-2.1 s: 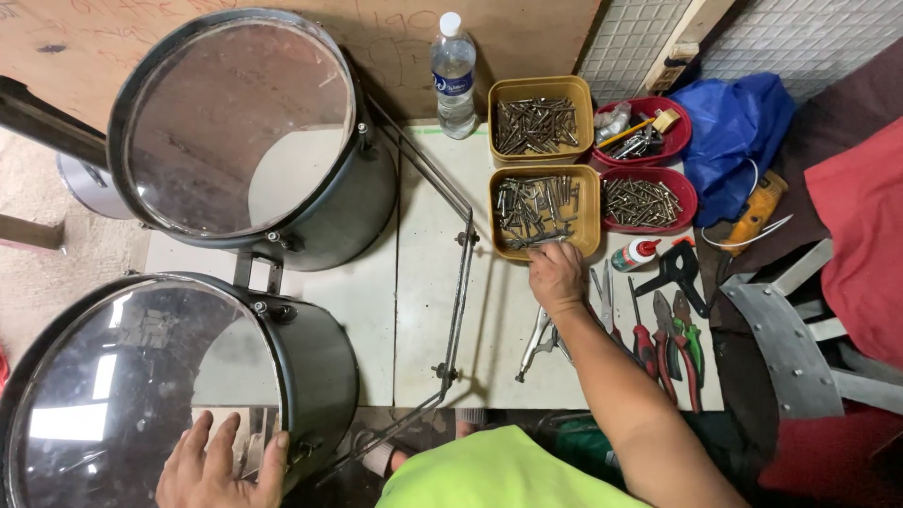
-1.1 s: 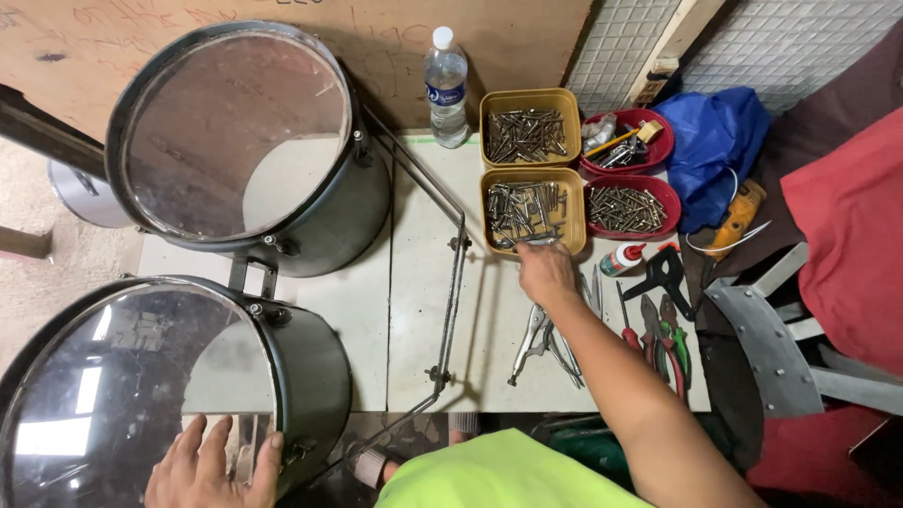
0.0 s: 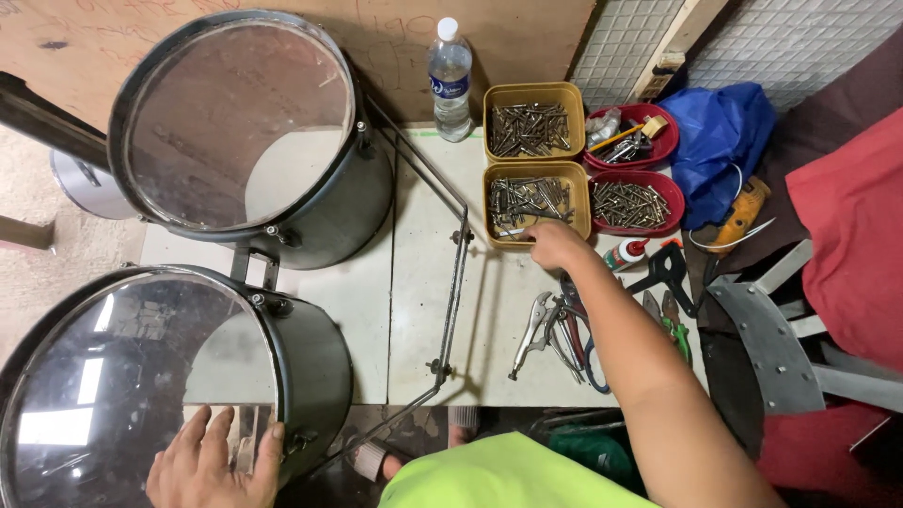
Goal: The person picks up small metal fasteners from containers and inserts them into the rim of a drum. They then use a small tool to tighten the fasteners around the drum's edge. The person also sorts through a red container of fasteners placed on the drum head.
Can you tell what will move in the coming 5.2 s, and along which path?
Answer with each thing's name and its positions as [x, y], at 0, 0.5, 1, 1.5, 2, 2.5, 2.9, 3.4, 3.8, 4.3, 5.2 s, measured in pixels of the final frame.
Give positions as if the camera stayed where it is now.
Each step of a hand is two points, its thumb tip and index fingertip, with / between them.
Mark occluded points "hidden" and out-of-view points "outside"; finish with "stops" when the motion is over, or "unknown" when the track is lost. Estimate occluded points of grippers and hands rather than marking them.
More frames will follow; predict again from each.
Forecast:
small metal hex key: hidden hidden hidden hidden hidden hidden hidden [462, 298] [274, 467] [259, 481] [291, 467]
left hand: [273, 422]/[225, 409] [273, 421]/[227, 409] [274, 422]/[227, 411] [273, 423]/[231, 411] [274, 423]/[227, 410] [274, 427]/[229, 413] [274, 428]/[226, 414] [218, 479]/[218, 468] [256, 504]/[256, 475] [239, 498]/[243, 488] [268, 476]/[256, 473]
right hand: [551, 252]/[521, 233] [540, 249]/[501, 233] [498, 232]/[491, 228] [509, 198]/[499, 188] [511, 192]/[491, 194] [490, 207]/[492, 194] [503, 177]/[511, 183] [469, 271]/[467, 270] [299, 447]/[297, 433] [274, 476]/[264, 469] [289, 463]/[274, 458]

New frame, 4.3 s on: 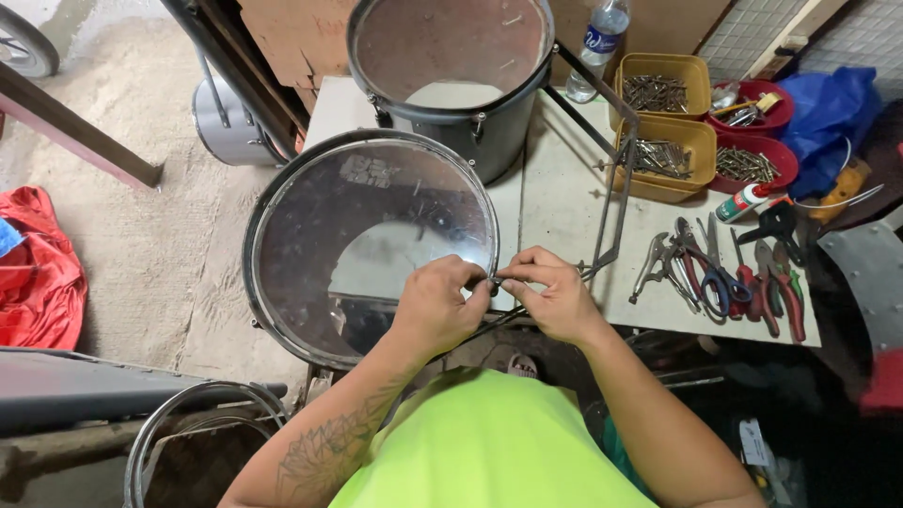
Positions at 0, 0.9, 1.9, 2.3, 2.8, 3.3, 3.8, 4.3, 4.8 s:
small metal hex key: [498, 279] [519, 277] [508, 275] [506, 271] [504, 273] [507, 291] [480, 293] [504, 273] [508, 292]
left hand: [489, 284]/[485, 282] [510, 273]/[491, 277] [480, 278]/[488, 269] [481, 277]/[487, 267] [488, 286]/[495, 278] [473, 328]/[448, 337] [464, 330]/[445, 339] stops
right hand: [505, 281]/[500, 273] [509, 280]/[500, 272] [521, 274]/[512, 271] [521, 261]/[510, 264] [516, 262]/[507, 261] [525, 308]/[515, 308] [468, 290]/[477, 248] [510, 252]/[515, 250] [516, 307]/[517, 303]

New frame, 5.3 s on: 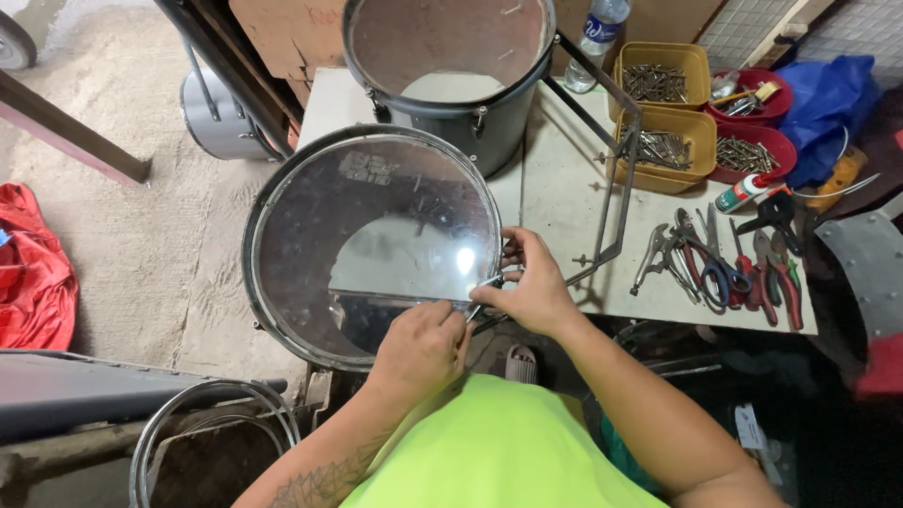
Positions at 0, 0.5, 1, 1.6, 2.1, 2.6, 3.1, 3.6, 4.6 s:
small metal hex key: [488, 282] [505, 267] [513, 288] [491, 271] [512, 270] [512, 288] [491, 267] [510, 284] [514, 266]
right hand: [475, 290]/[505, 235] [510, 243]/[510, 239] [519, 301]/[520, 296] [478, 261]/[505, 229] [524, 259]/[529, 260] [517, 300]/[519, 291] [493, 257]/[487, 247] [517, 299]/[513, 268] [524, 268]/[532, 240]

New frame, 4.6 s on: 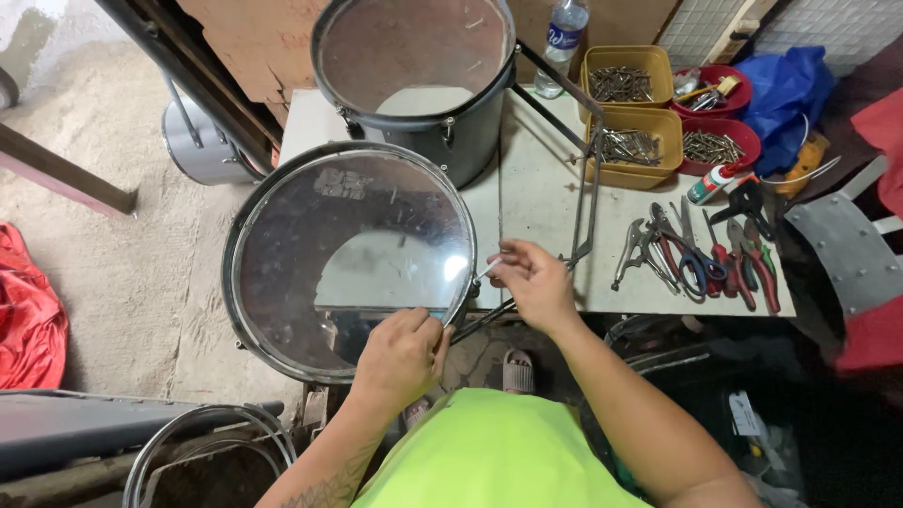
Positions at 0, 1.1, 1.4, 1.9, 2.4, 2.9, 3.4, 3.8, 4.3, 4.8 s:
small metal hex key: [488, 270] [465, 277] [486, 289] [471, 262] hidden hidden hidden hidden hidden hidden
silver tension bolt: [476, 282] [476, 282] [476, 282] [476, 282] [476, 282] [476, 282] [476, 282] [484, 281] [495, 280] [497, 278]
left hand: [447, 331]/[430, 347] [448, 329]/[428, 348] [449, 329]/[428, 349] [450, 330]/[430, 346] [448, 331]/[429, 346] [448, 329]/[429, 344] [467, 301]/[454, 303] [478, 289]/[468, 285] [476, 282]/[474, 265] [480, 275]/[478, 251]
right hand: [498, 271]/[505, 243] [457, 284]/[453, 276] [491, 295]/[486, 282] [472, 271]/[468, 233] [513, 274]/[499, 271] [480, 294]/[482, 248] [481, 298]/[481, 254] [484, 298]/[480, 248] stops

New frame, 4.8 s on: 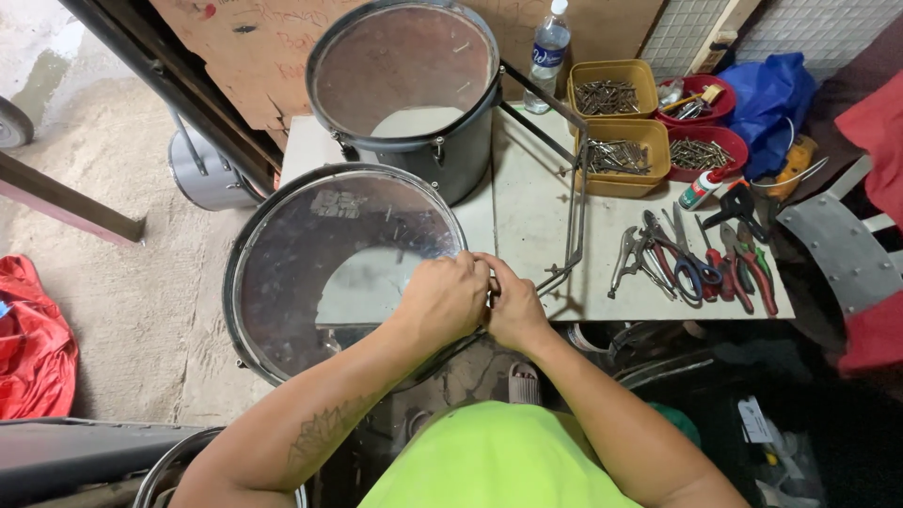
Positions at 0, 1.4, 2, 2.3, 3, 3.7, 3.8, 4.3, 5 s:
silver tension bolt: [491, 289] hidden [479, 295] [479, 297] [494, 317] [501, 312] [513, 310] [542, 264] [545, 236]
left hand: [474, 287]/[471, 264] [466, 289]/[465, 282] [477, 276]/[456, 282] [467, 270]/[467, 275] [481, 288]/[469, 298] [481, 289]/[465, 303] [489, 293]/[471, 305] [530, 264]/[523, 261] [538, 237]/[526, 220]
right hand: [482, 309]/[474, 257] [483, 311]/[475, 259] [477, 299]/[473, 282] [474, 317]/[477, 296] [489, 336]/[493, 315] [500, 327]/[502, 309] [510, 320]/[513, 306] [661, 221]/[659, 212] [744, 159]/[725, 142]

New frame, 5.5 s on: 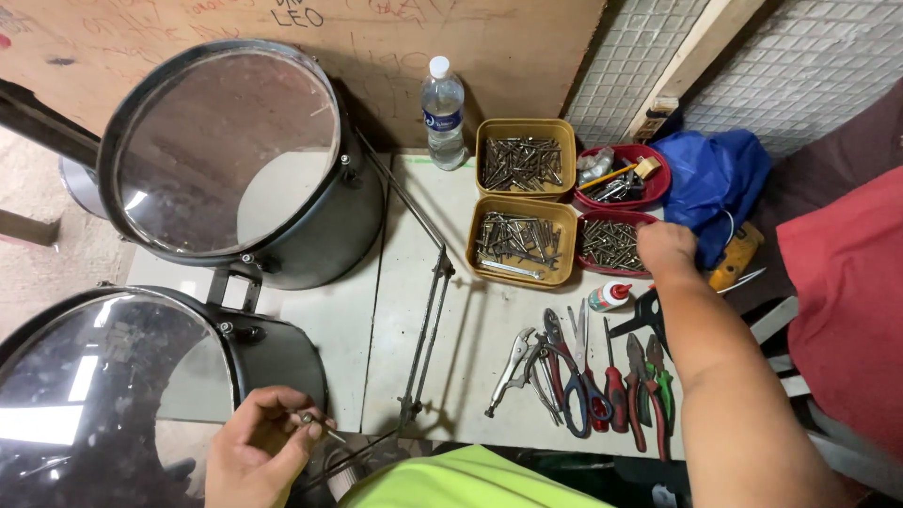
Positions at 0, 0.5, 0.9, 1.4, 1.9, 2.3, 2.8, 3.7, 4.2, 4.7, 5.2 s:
silver tension bolt: [322, 426] [333, 416] [331, 410] outside outside outside outside outside outside stops
silver tension bolt: hidden [674, 235] [560, 308] outside outside outside outside outside outside outside outside
left hand: [319, 426]/[306, 404] [324, 414]/[316, 394] [335, 419]/[332, 396] outside/[225, 506] outside outside outside outside outside stops
right hand: [649, 231]/[646, 237] [665, 231]/[669, 229] [574, 300]/[573, 289] outside outside outside outside outside outside outside outside

